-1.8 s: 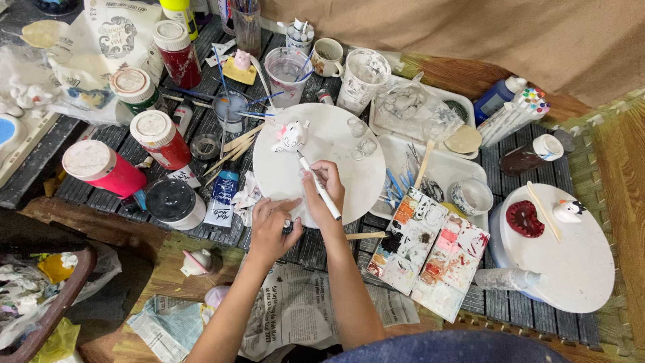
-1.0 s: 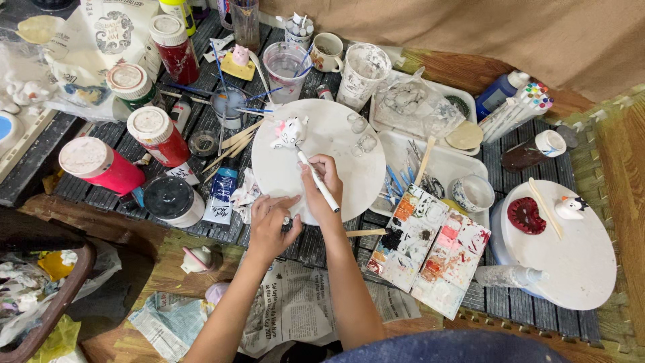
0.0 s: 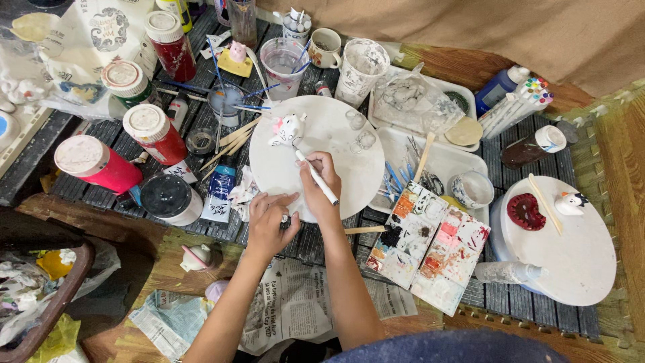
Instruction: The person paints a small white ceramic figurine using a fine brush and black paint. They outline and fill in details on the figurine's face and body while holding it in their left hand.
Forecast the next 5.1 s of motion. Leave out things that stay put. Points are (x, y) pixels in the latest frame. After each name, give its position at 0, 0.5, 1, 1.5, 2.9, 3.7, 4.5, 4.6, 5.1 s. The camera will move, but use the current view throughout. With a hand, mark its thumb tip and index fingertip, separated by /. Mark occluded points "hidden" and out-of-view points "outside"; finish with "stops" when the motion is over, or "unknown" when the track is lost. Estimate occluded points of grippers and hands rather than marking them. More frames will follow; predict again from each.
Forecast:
white marker pen: (316, 176) (318, 176) (319, 175) (321, 174) (338, 165) (330, 165) stops
right hand: (304, 163)/(310, 158) (306, 162)/(311, 158) (307, 161)/(312, 158) (309, 161)/(312, 159) (326, 150)/(327, 151) (318, 151)/(321, 151) stops

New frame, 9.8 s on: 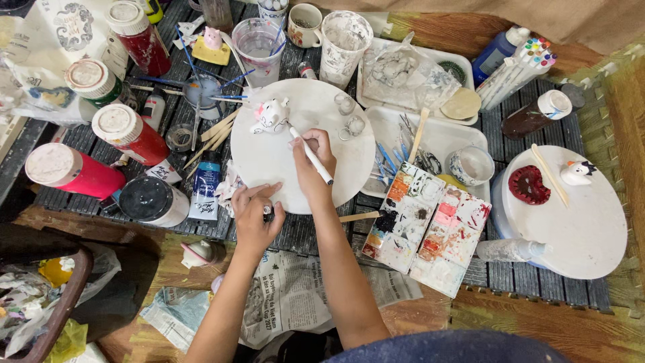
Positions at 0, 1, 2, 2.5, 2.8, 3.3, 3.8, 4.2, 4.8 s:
white marker pen: (311, 154) (309, 157) (379, 152) (376, 157) (375, 155) (377, 156) (398, 183) (377, 205) (368, 208)
white marker cap: (267, 209) (267, 209) (260, 192) (254, 201) (256, 199) (257, 198) (271, 218) (309, 197) (318, 203)
left hand: (276, 202)/(269, 206) (277, 202)/(269, 206) (277, 188)/(265, 188) (270, 189)/(260, 197) (273, 190)/(263, 197) (274, 191)/(263, 198) (273, 216)/(277, 213) (307, 201)/(313, 187) (313, 206)/(319, 190)
right hand: (297, 139)/(303, 137) (295, 142)/(302, 140) (364, 141)/(370, 135) (359, 152)/(365, 148) (360, 150)/(366, 145) (362, 150)/(369, 148) (381, 171)/(388, 167) (374, 190)/(364, 201) (355, 193)/(351, 205)

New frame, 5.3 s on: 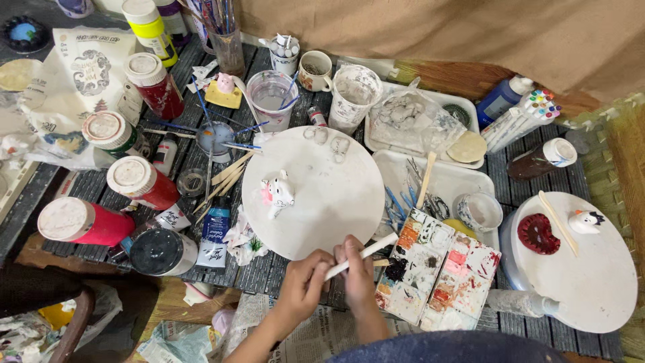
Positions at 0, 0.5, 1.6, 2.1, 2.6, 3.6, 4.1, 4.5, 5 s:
white marker pen: (361, 256) (374, 294) (218, 266) (228, 234) (228, 229) stops
white-handled paintbrush: (242, 149) (242, 149) (242, 149) (242, 149) (242, 149) (242, 149) (246, 150) (169, 113) (169, 113)
left hand: (325, 262)/(331, 270) (333, 309)/(336, 308) (211, 298)/(206, 277) (246, 256)/(238, 236) (296, 279)/(290, 261) (235, 230)/(230, 215) (235, 145)/(235, 146) (211, 114)/(195, 116) (165, 97)/(161, 106)
right hand: (350, 241)/(346, 259) (364, 284)/(356, 301) (334, 277)/(340, 254) (357, 303)/(362, 282) (425, 319)/(423, 314) (369, 275)/(372, 271) (384, 271)/(383, 268) (384, 270)/(382, 268) (376, 265)/(372, 264)

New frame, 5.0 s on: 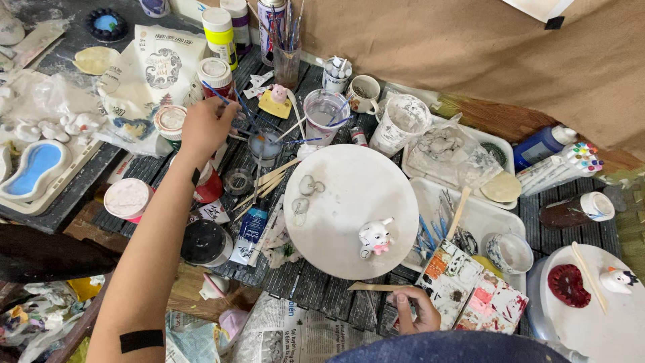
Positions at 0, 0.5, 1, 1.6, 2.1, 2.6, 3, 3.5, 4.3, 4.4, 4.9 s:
fine blue paintbrush: (244, 109) (244, 109) (244, 109) (244, 109) (244, 109) (243, 105) (220, 102) (223, 104) (290, 232) (319, 287) (312, 284)
blue paintbrush: (306, 140) (306, 140) (264, 102) (261, 109) stops
left hand: (236, 105)/(229, 112) (274, 129)/(261, 123) (278, 126)/(272, 122) (254, 123)/(247, 118) (286, 138)/(280, 135) (250, 108)/(248, 107) (197, 80)/(201, 74) (204, 84)/(207, 77) (280, 255)/(289, 238) (322, 330)/(320, 331) (275, 266)/(265, 242)
right hand: (402, 293)/(398, 292) (399, 295)/(394, 295) (400, 295)/(396, 295) (393, 295)/(390, 294) (396, 294)/(393, 293) (396, 293)/(393, 292) (395, 293)/(392, 293) (392, 292)/(390, 291) (340, 290)/(353, 268) (315, 291)/(321, 270) (312, 282)/(311, 275)

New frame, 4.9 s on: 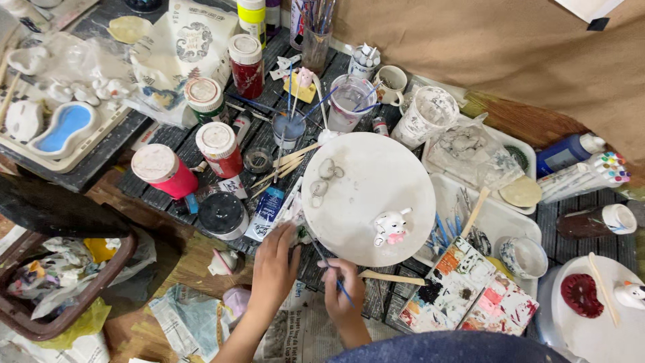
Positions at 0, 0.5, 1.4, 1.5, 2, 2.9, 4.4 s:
round white turntable: (368, 200) (368, 200) (368, 200) (368, 200) (371, 211) (375, 214) (368, 207)
white cow figurine with pink snout: (391, 227) (391, 227) (391, 227) (391, 227) (391, 227) (391, 227) (349, 237)
fine blue paintbrush: (332, 270) (331, 278) (469, 349) (504, 361) (485, 334) (507, 350) (427, 265)
left hand: (296, 249)/(290, 226) (289, 244)/(287, 226) (302, 251)/(298, 231) (339, 270)/(340, 251) (366, 282)/(367, 261) (368, 287)/(371, 270) (344, 260)/(335, 227)
right hand: (331, 269)/(330, 262) (324, 268)/(323, 266) (457, 337)/(457, 336) (492, 343)/(490, 347) (469, 320)/(472, 321) (492, 332)/(487, 327) (410, 251)/(403, 249)

